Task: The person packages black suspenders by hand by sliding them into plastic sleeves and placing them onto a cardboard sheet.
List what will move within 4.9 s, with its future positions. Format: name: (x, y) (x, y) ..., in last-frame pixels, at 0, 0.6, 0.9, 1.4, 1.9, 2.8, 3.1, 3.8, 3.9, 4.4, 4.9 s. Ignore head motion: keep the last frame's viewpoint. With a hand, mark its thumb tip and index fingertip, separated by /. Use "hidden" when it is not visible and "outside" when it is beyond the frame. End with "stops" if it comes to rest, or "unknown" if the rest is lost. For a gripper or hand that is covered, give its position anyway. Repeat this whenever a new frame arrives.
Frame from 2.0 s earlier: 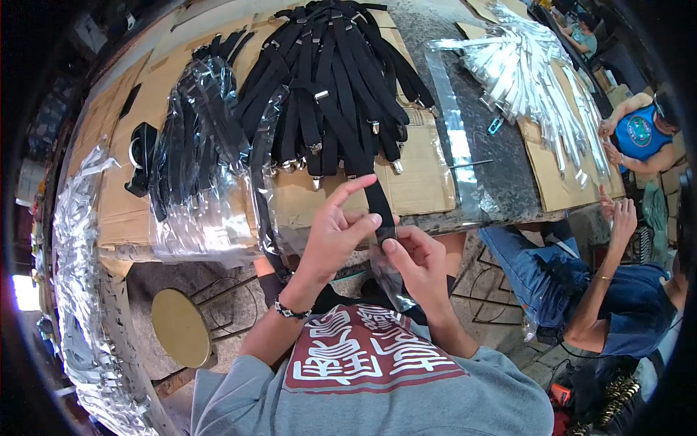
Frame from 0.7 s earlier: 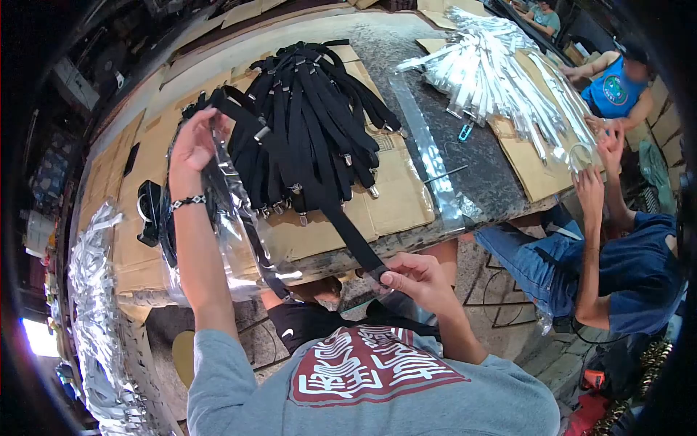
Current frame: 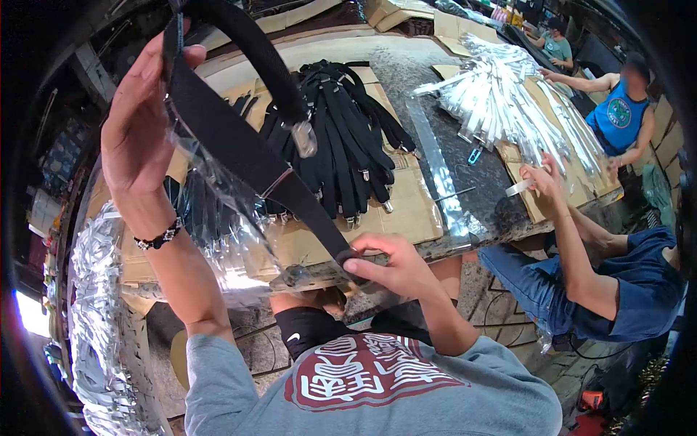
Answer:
black suspenders with metal clips: (245, 153) (266, 147) (274, 166) (185, 185) (112, 216) (140, 210) (180, 198) (210, 191) stops
clear plastic sleeve: (359, 281) (298, 237) (291, 218) (205, 214) (132, 231) (161, 234) (191, 220) (214, 209) stops
left hand: (132, 77)/(175, 34) (216, 95)/(237, 75) (241, 127)/(250, 99) (140, 141)/(130, 85) unknown
right hand: (350, 266)/(352, 260) (290, 192)/(291, 191) (270, 151)/(271, 159) (144, 131)/(166, 146) (295, 180)/(300, 191) (352, 222)/(350, 233) (359, 219)/(356, 231) stops

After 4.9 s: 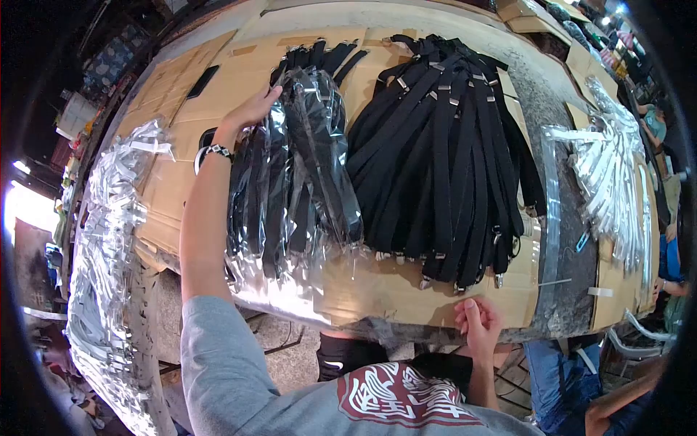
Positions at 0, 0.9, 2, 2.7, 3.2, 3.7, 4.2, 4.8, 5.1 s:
black suspenders with metal clips: hidden hidden (426, 116) (435, 112) (417, 160) (416, 191) (431, 203) (433, 203) (435, 185)
left hand: (276, 86)/(271, 88) (410, 97)/(401, 91) (402, 160)/(392, 151) (387, 149)/(392, 148) (374, 212)/(379, 211) (369, 273)/(373, 273) (373, 297)/(379, 298) (382, 313)/(384, 313) (384, 298)/(392, 298)
right hand: (470, 299)/(461, 308) (550, 229)/(552, 228) (545, 191)/(557, 189) (516, 275)/(520, 267) (487, 278)/(494, 264) (485, 268)/(493, 251) (527, 311)/(533, 299) (497, 316)/(504, 302) (511, 331)/(513, 324)

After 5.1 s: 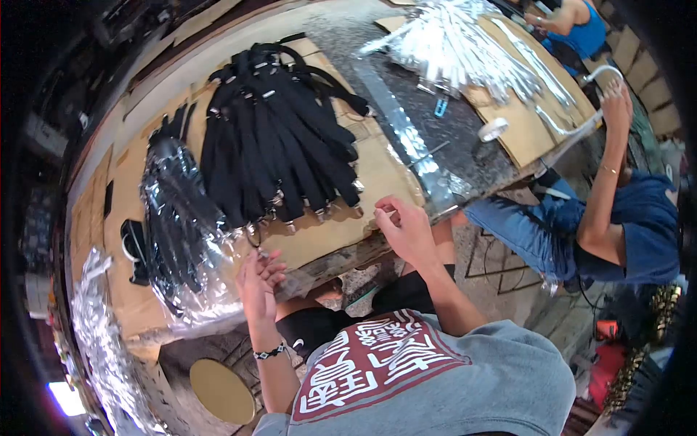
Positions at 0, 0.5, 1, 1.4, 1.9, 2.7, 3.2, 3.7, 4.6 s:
black suspenders with metal clips: (231, 158) (241, 155) (242, 156) (239, 159) (232, 155) (258, 157) (259, 148) (253, 149) (246, 151)
clear plastic sleeve: (405, 131) (405, 131) (419, 145) (545, 209) (411, 271) (336, 287) (317, 281) (311, 274) (314, 273)
left hand: (251, 251)/(264, 251) (264, 251)/(261, 251) (259, 252)/(260, 247) (259, 252)/(240, 232) (248, 258)/(247, 241) (309, 257)/(312, 253) (286, 241)/(295, 254) (280, 244)/(287, 250) (282, 246)/(289, 244)
right hand: (381, 213)/(382, 208) (450, 227)/(451, 224) (480, 220)/(480, 209) (652, 346)/(650, 346) (405, 319)/(404, 314) (322, 263)/(329, 261) (297, 257)/(307, 256) (293, 249)/(299, 248) (290, 244)/(296, 244)

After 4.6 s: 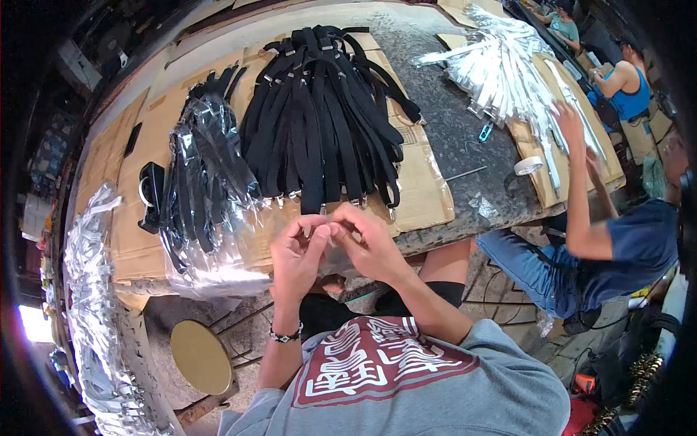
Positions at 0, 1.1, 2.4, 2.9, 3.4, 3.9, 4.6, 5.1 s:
black suspenders with metal clips: (309, 122) (300, 125) (300, 129) (300, 131) (302, 132) (310, 128) (325, 115) (372, 126)
clear plastic sleeve: (338, 259) (320, 258) (321, 260) (321, 261) (333, 253) (340, 245) (365, 250) (383, 263)
left hand: (322, 224)/(327, 224) (309, 222)/(302, 179) (310, 221)/(310, 187) (315, 223)/(315, 190) (303, 211)/(326, 193) (321, 189)/(328, 187) (309, 62)/(329, 75) (338, 43)/(320, 65)
right hand: (332, 224)/(336, 226) (324, 239)/(337, 255) (326, 243)/(322, 241) (327, 244)/(323, 241) (333, 225)/(326, 233) (340, 218)/(330, 227) (360, 218)/(351, 231) (377, 240)/(369, 250)

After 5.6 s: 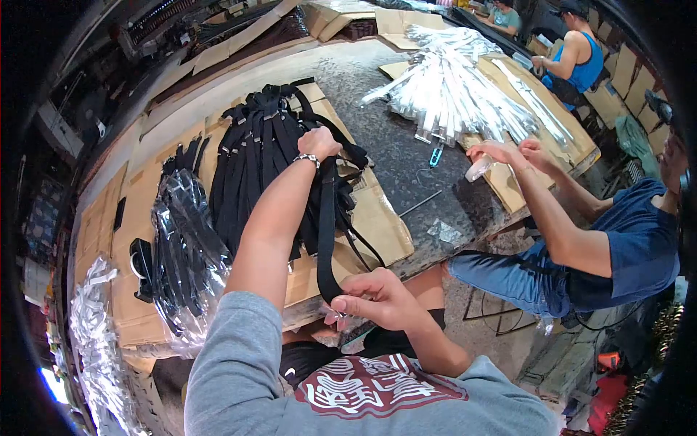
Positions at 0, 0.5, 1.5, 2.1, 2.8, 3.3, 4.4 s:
black suspenders with metal clips: (329, 185) (305, 163) (172, 146) (174, 133) (187, 153) (215, 165) (212, 177)
clear plastic sleeve: (343, 324) (357, 330) (268, 275) (229, 268) (233, 290) (240, 242) (236, 243)
left hand: (338, 146)/(323, 144) (307, 70)/(312, 76) unknown
right hand: (337, 304)/(335, 314) (357, 317)/(353, 324) (234, 216)/(232, 221) (164, 160)/(173, 170) (178, 203)/(176, 170) (181, 116)/(187, 110) (182, 117)/(188, 117)

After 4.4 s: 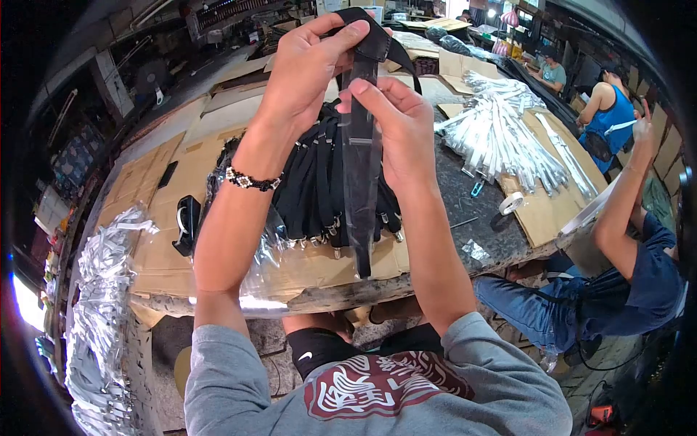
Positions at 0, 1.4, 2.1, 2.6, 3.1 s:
black suspenders with metal clips: (360, 131) hidden hidden (335, 133) (343, 150)
clear plastic sleeve: (360, 180) hidden hidden (308, 175) (303, 202)

